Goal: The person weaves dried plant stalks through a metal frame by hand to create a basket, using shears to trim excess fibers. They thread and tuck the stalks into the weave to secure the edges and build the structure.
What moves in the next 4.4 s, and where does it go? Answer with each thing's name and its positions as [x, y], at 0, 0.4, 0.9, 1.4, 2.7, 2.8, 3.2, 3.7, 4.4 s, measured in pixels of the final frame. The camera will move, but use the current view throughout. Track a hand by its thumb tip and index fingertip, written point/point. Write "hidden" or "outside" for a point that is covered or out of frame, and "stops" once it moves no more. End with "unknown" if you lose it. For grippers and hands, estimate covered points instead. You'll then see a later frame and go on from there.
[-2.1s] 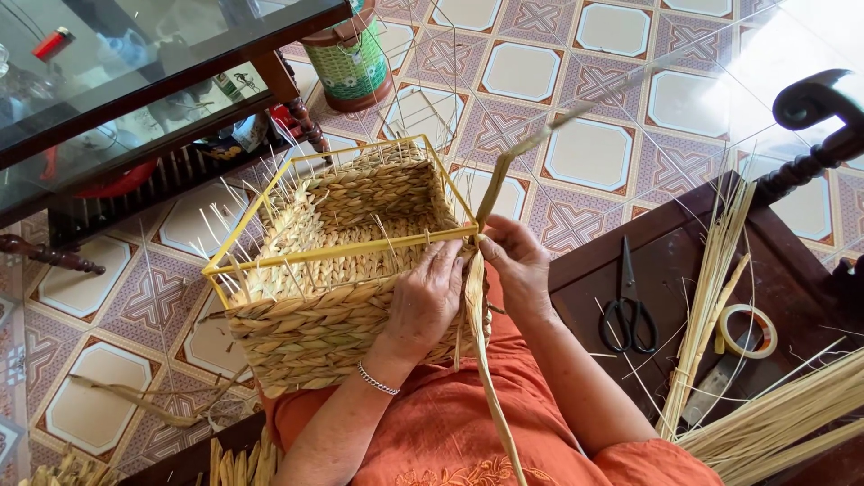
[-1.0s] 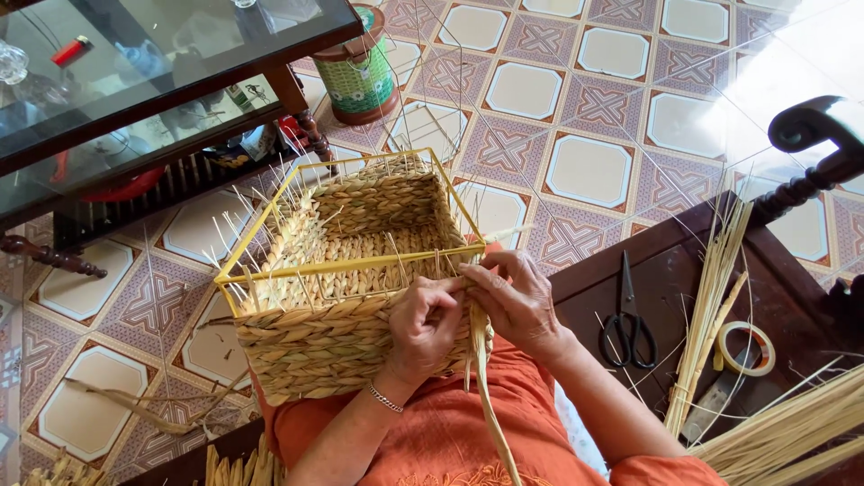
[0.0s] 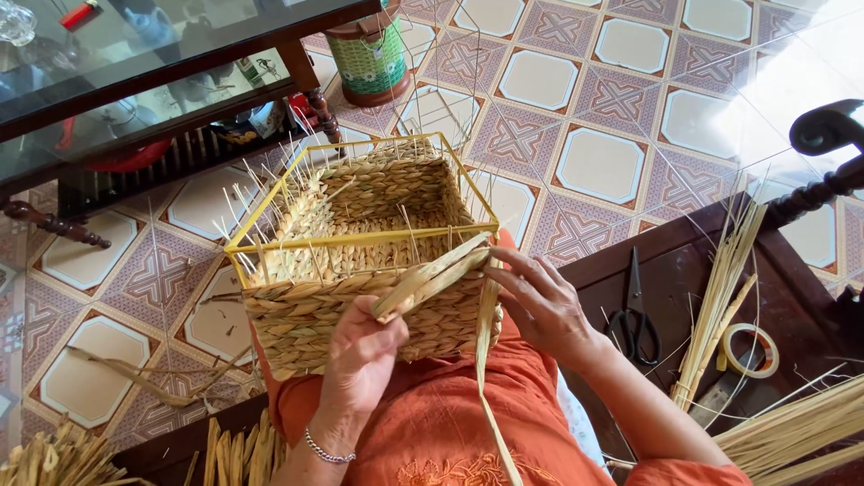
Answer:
long dried plant stalk: [483, 385] [446, 377] [364, 370] hidden [406, 382] [412, 374] [322, 382] [383, 369] [299, 330]
short dried plant stalk: [432, 277] [408, 306] [523, 289] [581, 272] [384, 302] [382, 301] [373, 322] [345, 357] [415, 335]
left hand: [395, 338]/[389, 318] [351, 338]/[370, 338] [435, 405]/[445, 394] [482, 264]/[468, 272] [408, 296]/[401, 293] [412, 298]/[406, 290] [430, 318]/[428, 300] [449, 256]/[445, 238] [392, 288]/[389, 272]
right hand: [502, 291]/[494, 266] [486, 272]/[481, 253] [494, 253]/[489, 236] [500, 263]/[486, 254] [467, 251]/[479, 248] [472, 250]/[483, 241] [477, 277]/[464, 252] [476, 265]/[467, 247] [462, 261]/[460, 253]

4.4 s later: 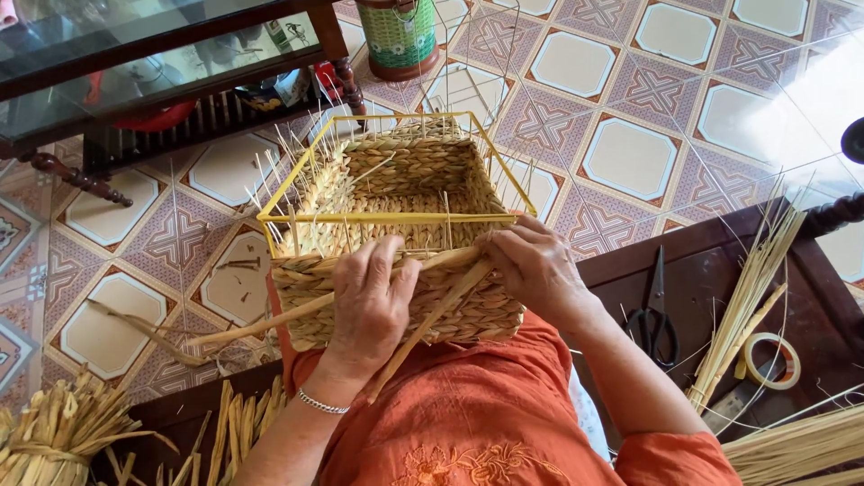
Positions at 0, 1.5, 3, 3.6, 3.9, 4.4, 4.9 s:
long dried plant stalk: [317, 305] [318, 351] [402, 398] [263, 329] [269, 330] [291, 273] [331, 326]
short dried plant stalk: [432, 321] [433, 248] [374, 295] [388, 307] [396, 313] [408, 323] [407, 321]
left hand: [413, 272]/[411, 255] [462, 246]/[456, 239] [432, 330]/[450, 307] [438, 271]/[432, 249] [435, 287]/[435, 281] [380, 275]/[371, 259] [384, 310]/[377, 294]
right hand: [486, 251]/[485, 243] [484, 256]/[481, 246] [448, 264]/[442, 253] [453, 270]/[446, 257] [443, 261]/[440, 250] [438, 276]/[439, 265] [439, 254]/[446, 251]

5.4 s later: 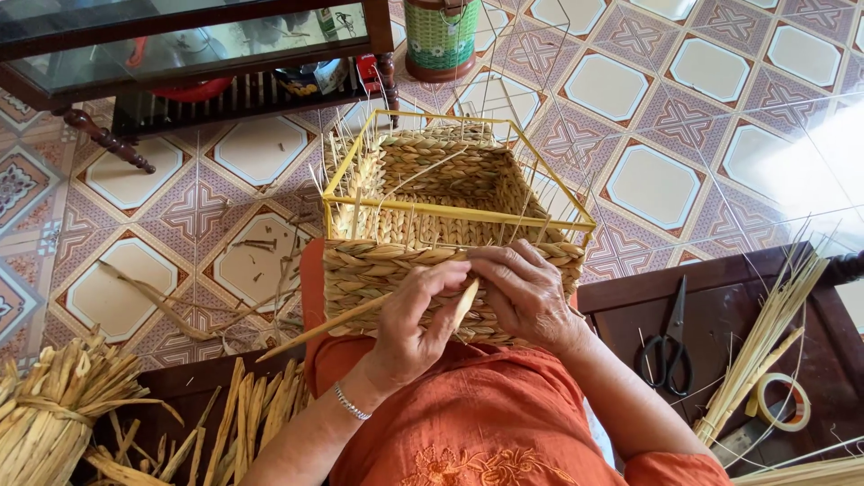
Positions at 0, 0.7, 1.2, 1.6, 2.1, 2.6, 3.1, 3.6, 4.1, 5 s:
long dried plant stalk: [354, 313] [375, 308] [381, 309] [382, 307] [385, 316] [380, 303] [345, 320] [372, 317] [404, 293] [387, 309]
short dried plant stalk: [462, 304] [463, 272] [466, 281] [468, 282] [470, 282] [449, 230] hidden hidden hidden hidden
left hand: [468, 301]/[464, 279] [460, 286]/[462, 265] [461, 177]/[460, 177] [475, 219]/[478, 230] [467, 260]/[473, 261] [425, 234]/[414, 223] [390, 199]/[398, 199] [393, 251]/[400, 237] [398, 267]/[403, 243] [378, 287]/[363, 286]
right hand: [492, 281]/[476, 257] [491, 286]/[471, 251] [492, 295]/[476, 256] [486, 292]/[476, 252] [493, 280]/[478, 251] [484, 269]/[488, 243] [458, 259]/[449, 234] [458, 260]/[460, 245] [449, 260]/[446, 239] [548, 263]/[541, 250]

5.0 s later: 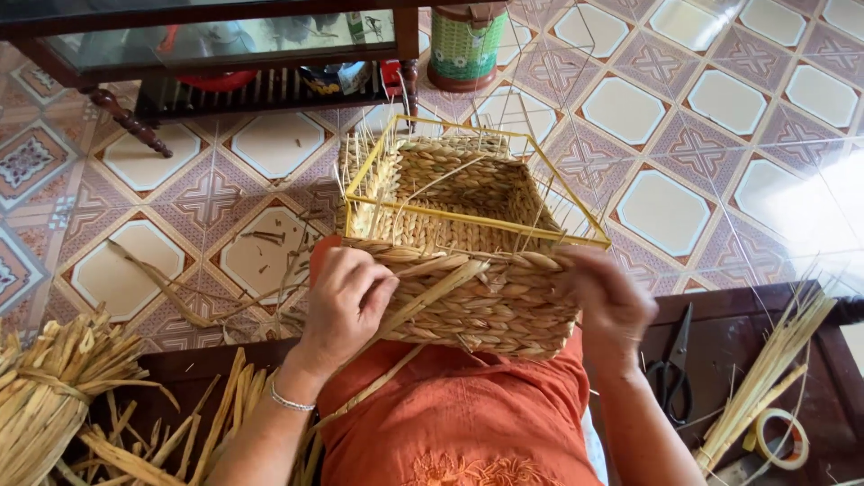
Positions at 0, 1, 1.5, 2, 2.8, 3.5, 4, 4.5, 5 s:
woven basket with yellow metal frame: [470, 240] [461, 244] [454, 250] [454, 257] [460, 254] [464, 250] [459, 249] [441, 249] [459, 244]
long dried plant stalk: [412, 308] [413, 349] [413, 349] [384, 367] [390, 363] [403, 361] [390, 357] [384, 347] [392, 350]
left hand: [398, 286]/[383, 284] [400, 299]/[366, 270] [420, 290]/[410, 290] [410, 293]/[402, 305] [269, 387]/[259, 383] [283, 347]/[280, 333] [221, 373]/[205, 364] [280, 350]/[269, 357] [263, 332]/[254, 320]
right hand: [567, 276]/[562, 264] [553, 269]/[563, 257] [511, 268]/[512, 263] [464, 273]/[462, 261] [457, 278]/[459, 264] [465, 283]/[464, 264] [463, 273]/[460, 256] [464, 264]/[464, 248] [474, 266]/[474, 249]

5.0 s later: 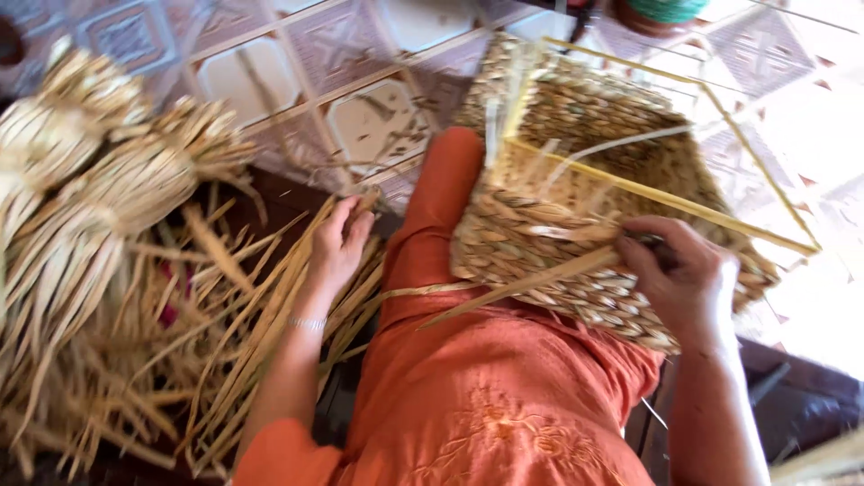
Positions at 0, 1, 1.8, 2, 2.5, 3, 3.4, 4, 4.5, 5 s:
woven basket with yellow metal frame: [621, 209] [641, 220] [640, 220] [632, 221] [634, 222] [631, 219] [645, 215] [647, 221] [653, 222] [660, 226]
long dried plant stalk: [520, 286] [607, 278] [546, 231] [558, 219] [507, 227] [502, 258] [502, 241] [474, 246] [519, 262] [566, 279]
long thick dried plant stalk: [283, 297] [394, 275] [370, 253] [392, 273] [567, 271] [483, 323] [566, 276] [356, 211] [361, 267] [392, 172]
left hand: [368, 214]/[362, 200] [560, 310]/[568, 281] [594, 251]/[601, 239] [597, 234]/[596, 226] [582, 273]/[586, 268] [510, 254]/[518, 249] [554, 301]/[544, 275] [563, 267]/[569, 255] [571, 245]/[572, 241] [555, 238]/[571, 216]
right hand: [627, 239]/[635, 221] [634, 251]/[640, 243] [630, 258]/[635, 241] [631, 259]/[637, 241] [611, 265]/[608, 244] [611, 242]/[615, 243] [619, 244]/[612, 224] [611, 253]/[612, 235] [618, 243]/[624, 231] [601, 262]/[598, 239]

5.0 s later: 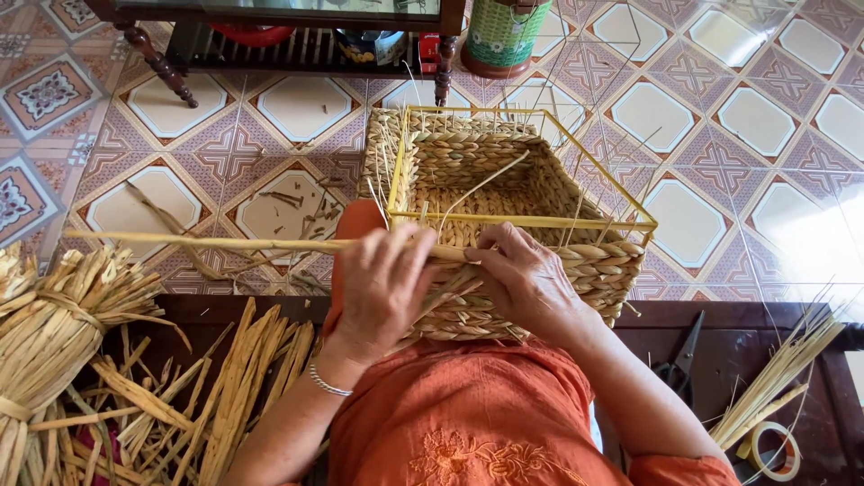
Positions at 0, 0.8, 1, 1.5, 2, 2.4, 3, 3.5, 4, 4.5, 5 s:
long dried plant stalk: [439, 297] [377, 309] [364, 312] [403, 232] [405, 228] [377, 241] [411, 269] [389, 255] [357, 258] [414, 337] [384, 302]
long thick dried plant stalk: [263, 244] [266, 287] [267, 289] [234, 278] [437, 294] [400, 384] [400, 380] [430, 284] [194, 186] [240, 175] [302, 252]
left hand: [436, 261]/[439, 238] [451, 289]/[431, 284] [443, 281]/[437, 277] [429, 261]/[432, 255] [437, 265]/[447, 263] [448, 275]/[450, 258] [404, 275]/[396, 276] [420, 324]/[430, 277] [416, 251]/[416, 237] [429, 270]/[430, 270] [396, 261]/[389, 253]
right hand: [480, 270]/[469, 252] [478, 256]/[455, 233] [468, 273]/[454, 243] [470, 259]/[473, 246] [474, 254]/[474, 240] [463, 273]/[455, 250] [454, 251]/[456, 249] [447, 240]/[443, 224] [451, 251]/[446, 235] [444, 242]/[444, 235] [430, 243]/[439, 253]

